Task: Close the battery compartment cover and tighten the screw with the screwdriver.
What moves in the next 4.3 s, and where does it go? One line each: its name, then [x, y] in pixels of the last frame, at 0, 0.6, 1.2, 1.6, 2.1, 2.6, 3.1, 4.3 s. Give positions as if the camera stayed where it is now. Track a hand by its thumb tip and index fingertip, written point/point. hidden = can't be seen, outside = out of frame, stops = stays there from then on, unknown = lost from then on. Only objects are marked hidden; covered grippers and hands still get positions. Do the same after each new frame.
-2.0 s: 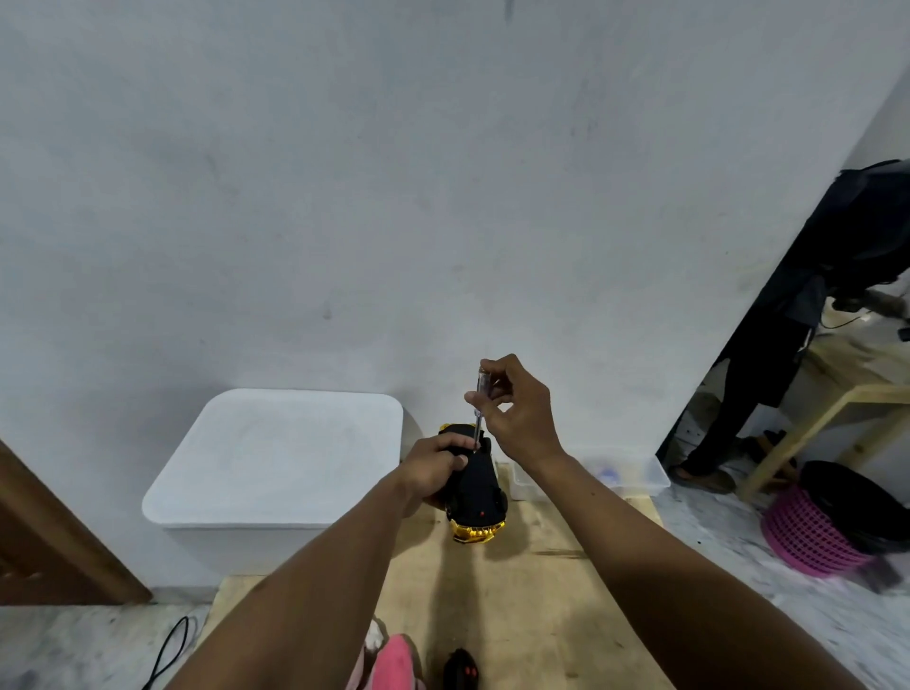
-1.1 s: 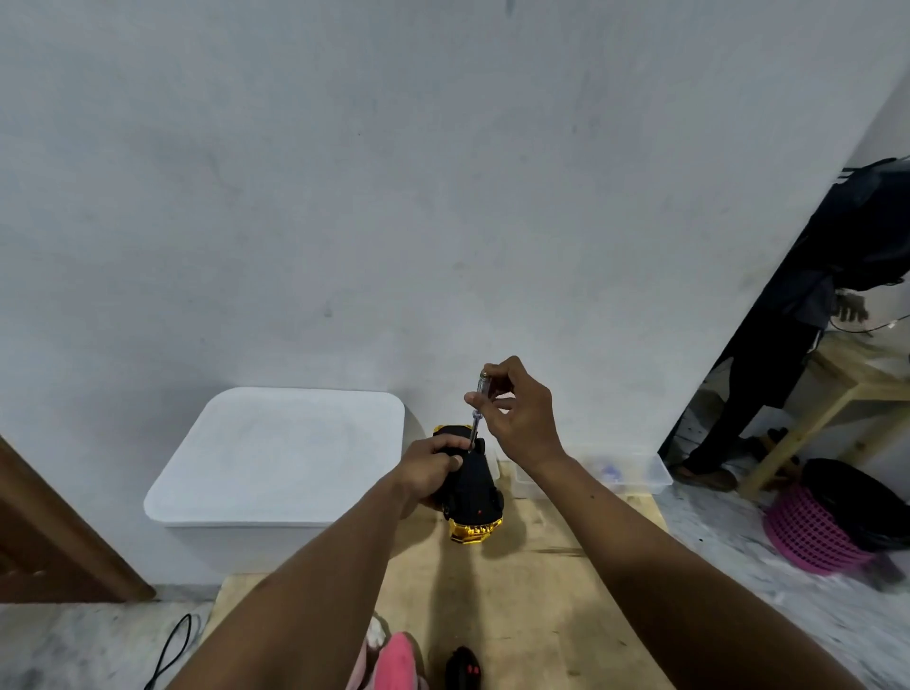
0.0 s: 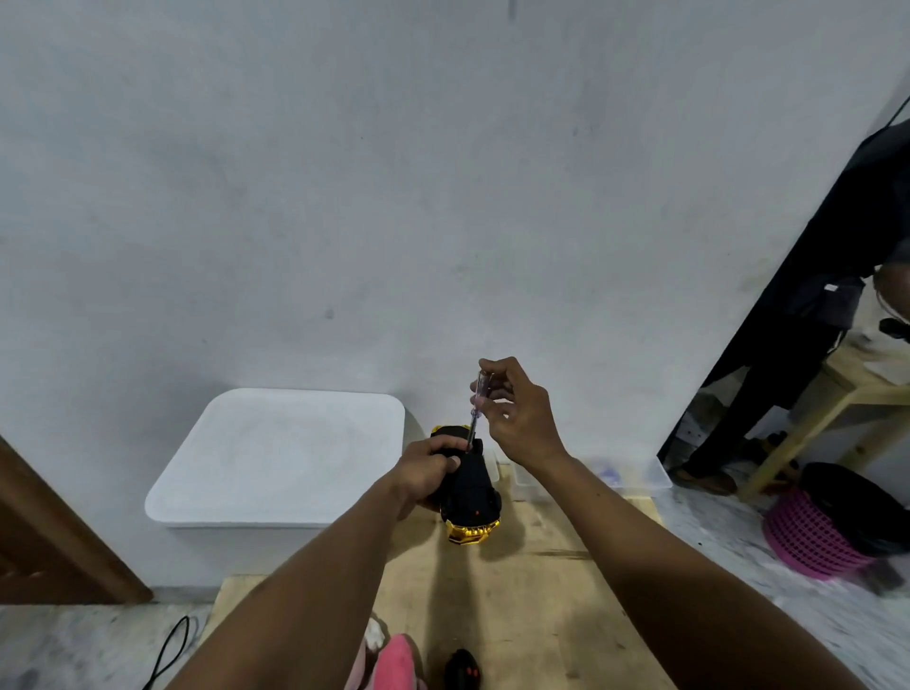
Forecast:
gold toy car: [466, 487] [462, 487] [465, 490] [465, 488] [463, 481] [458, 473] [457, 476] [486, 501]
clear-handled screwdriver: [476, 408] [475, 411] [472, 415] [476, 412] [481, 404] [495, 401] [502, 404] [519, 427]
left hand: [453, 463]/[473, 447] [445, 462]/[466, 446] [450, 467]/[470, 451] [449, 465]/[470, 449] [451, 457]/[430, 422] [460, 452]/[454, 428] [467, 435]/[466, 428] [503, 493]/[489, 456]
right hand: [479, 402]/[481, 369] [483, 405]/[484, 371] [474, 408]/[475, 373] [474, 409]/[480, 370] [482, 406]/[490, 364] [495, 401]/[509, 364] [503, 397]/[523, 365] [522, 424]/[535, 389]

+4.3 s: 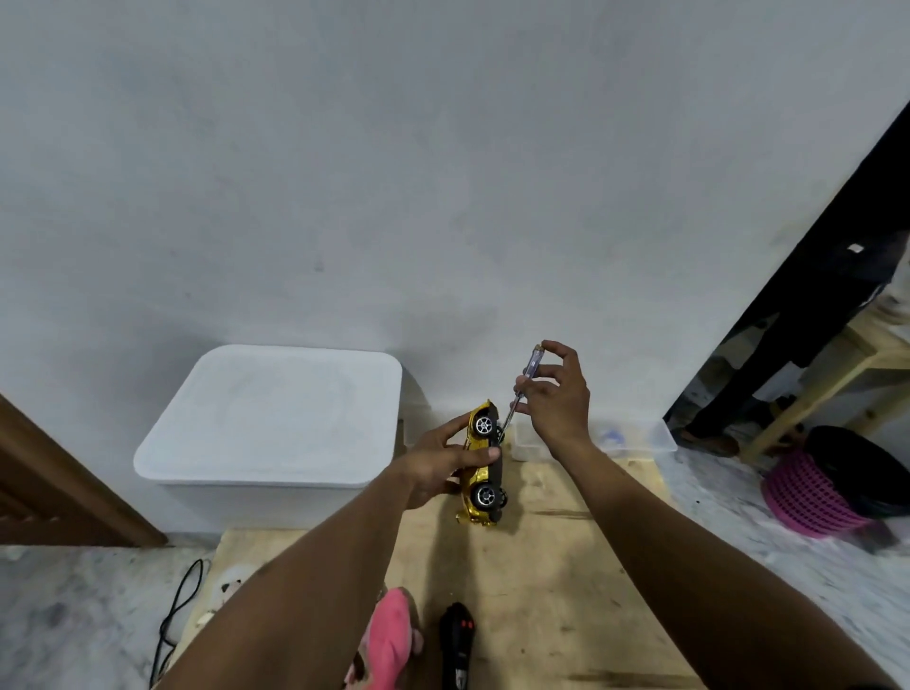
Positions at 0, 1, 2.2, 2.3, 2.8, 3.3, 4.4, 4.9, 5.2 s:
gold toy car: [483, 464] [500, 495] [468, 539] stops
clear-handled screwdriver: [520, 388] [529, 419] [533, 435] [526, 436] [511, 430] [474, 449] [487, 413] [452, 433] [444, 430]
clear plastic case with lid: hidden [453, 430] [453, 430] [453, 430] [453, 430] [458, 427] [462, 428] [464, 413] [466, 414]
left hand: [501, 456]/[488, 418] [497, 485]/[488, 450] [471, 466]/[450, 455] [462, 465]/[446, 453] [437, 443]/[437, 421] [432, 447]/[437, 415] [432, 426]/[437, 413] [435, 399]/[441, 388] [435, 402]/[442, 391]
right hand: [523, 386]/[539, 349] [528, 419]/[541, 383] [526, 443]/[518, 434] [522, 443]/[513, 442] [490, 445]/[482, 426] [483, 453]/[482, 436] [483, 438]/[481, 407] [467, 433]/[451, 433] [457, 430]/[450, 429]

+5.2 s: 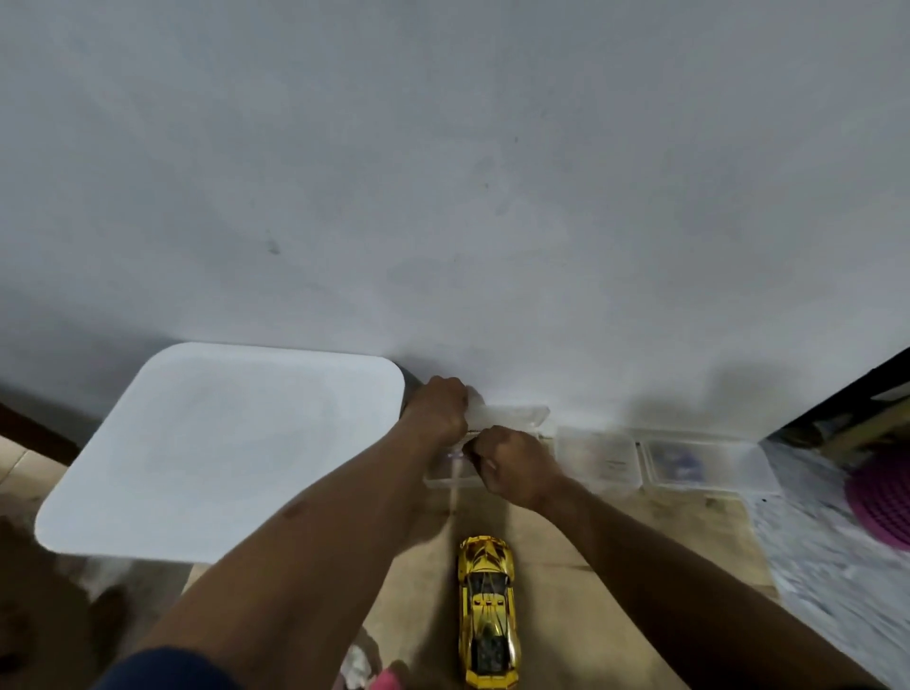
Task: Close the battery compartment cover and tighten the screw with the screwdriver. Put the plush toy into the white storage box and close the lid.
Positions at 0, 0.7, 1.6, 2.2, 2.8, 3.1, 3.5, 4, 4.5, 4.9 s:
clear plastic case with lid: [491, 438] [491, 449] [484, 456] stops
white storage box lid: [227, 448] [227, 448] [227, 448] [262, 449] [260, 446] [251, 442] [279, 424] [679, 598] outside outside
left hand: [450, 422]/[461, 403] [455, 463]/[469, 425] [469, 411]/[462, 357] [126, 440]/[106, 422] [103, 432]/[98, 431] [96, 429]/[97, 433] [121, 407]/[122, 406] [550, 555]/[520, 533] outside/[581, 665] [636, 687]/[573, 624]
right hand: [479, 457]/[469, 453] [520, 471]/[511, 448] [528, 419]/[529, 398] [359, 437]/[410, 412] [367, 450]/[391, 445] [354, 440]/[384, 433] [398, 420]/[438, 389] [802, 603]/[830, 591] outside/[852, 683] outside/[828, 662]

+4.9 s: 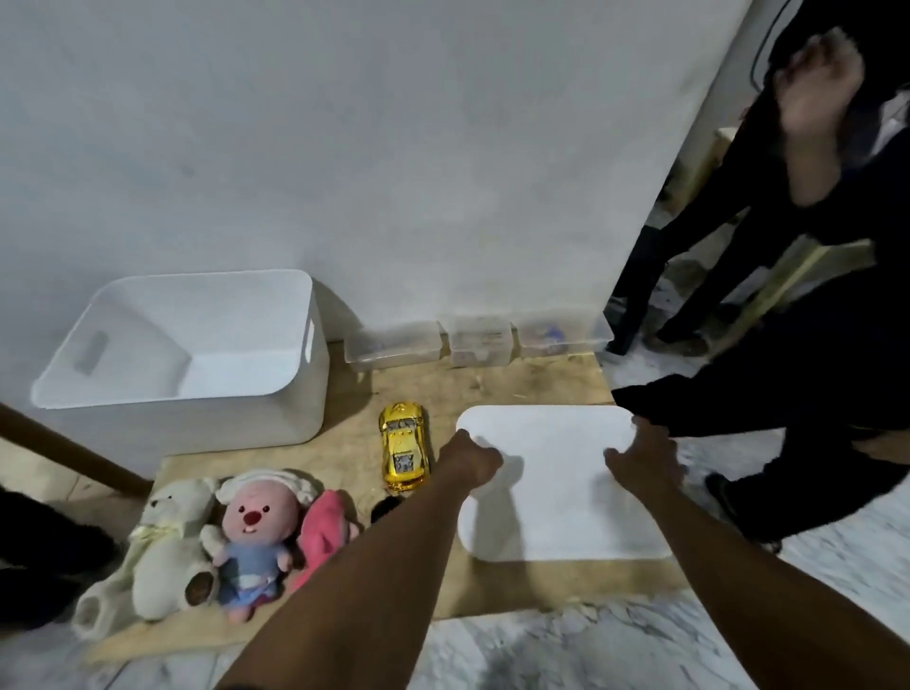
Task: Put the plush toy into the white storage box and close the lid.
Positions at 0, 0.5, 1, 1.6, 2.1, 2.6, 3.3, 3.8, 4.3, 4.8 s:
white storage box lid: [560, 481] [554, 460] stops
white teddy bear: [159, 555] [159, 555] [184, 552] [12, 460] [124, 324] [172, 373] stops
pink plush in blue dress: [257, 541] [257, 541] [261, 548] [145, 434] [224, 328] [273, 366] stops
pink plush fish: [324, 534] [324, 534] [324, 534] [324, 534] [324, 534] [324, 534] [324, 534] [340, 532] [243, 445] [164, 329]
black remote control: [384, 509] [384, 509] [384, 509] [384, 509] [384, 509] [384, 509] [384, 509] [388, 531] [297, 438] [241, 330]
left hand: [498, 451]/[462, 434] [233, 457]/[241, 441] [188, 538]/[157, 521] [5, 442]/outside [119, 303]/[107, 282] [187, 336]/[172, 322] [207, 432]/[231, 424] [342, 537]/[326, 500] [239, 462]/[213, 425] [131, 327]/[131, 304]
right hand: [607, 454]/[634, 426] [315, 472]/[317, 459] [205, 533]/[247, 490] [73, 455]/[118, 372] [179, 319]/[211, 269] [223, 327]/[236, 300] [318, 445]/[323, 450] [362, 533]/[388, 503] [261, 460]/[270, 408] [200, 327]/[222, 290]

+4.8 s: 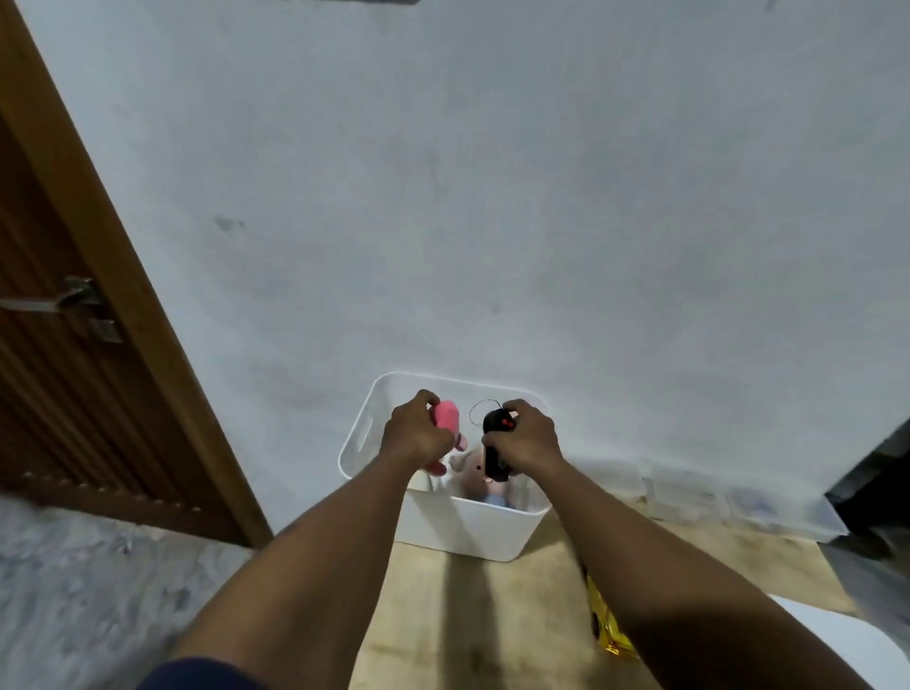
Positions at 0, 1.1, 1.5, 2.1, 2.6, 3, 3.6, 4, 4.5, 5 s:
white storage box lid: [842, 643] [842, 643] [842, 643] outside [868, 617] [653, 434] [460, 439] stops
pink plush fish: [445, 430] [438, 467] [438, 467] [438, 467] [438, 467] [438, 467] hidden hidden hidden hidden
black remote control: [498, 442] [462, 471] [462, 471] [462, 471] [462, 471] [462, 471] hidden hidden hidden hidden
left hand: [448, 430]/[446, 409] [559, 479]/[570, 471] [723, 622]/[714, 609] [716, 634]/[662, 600] [749, 548]/[713, 504] [562, 408]/[548, 361] [384, 408]/[385, 385] [388, 414]/[384, 391] [398, 414]/[386, 389] [400, 416]/[389, 390]
right hand: [487, 439]/[500, 408] [661, 493]/[650, 484] [893, 672]/[885, 656] outside outside [716, 423]/[752, 425] [515, 440]/[538, 432] [516, 429]/[539, 417] [539, 430]/[548, 401] [539, 430]/[549, 400]

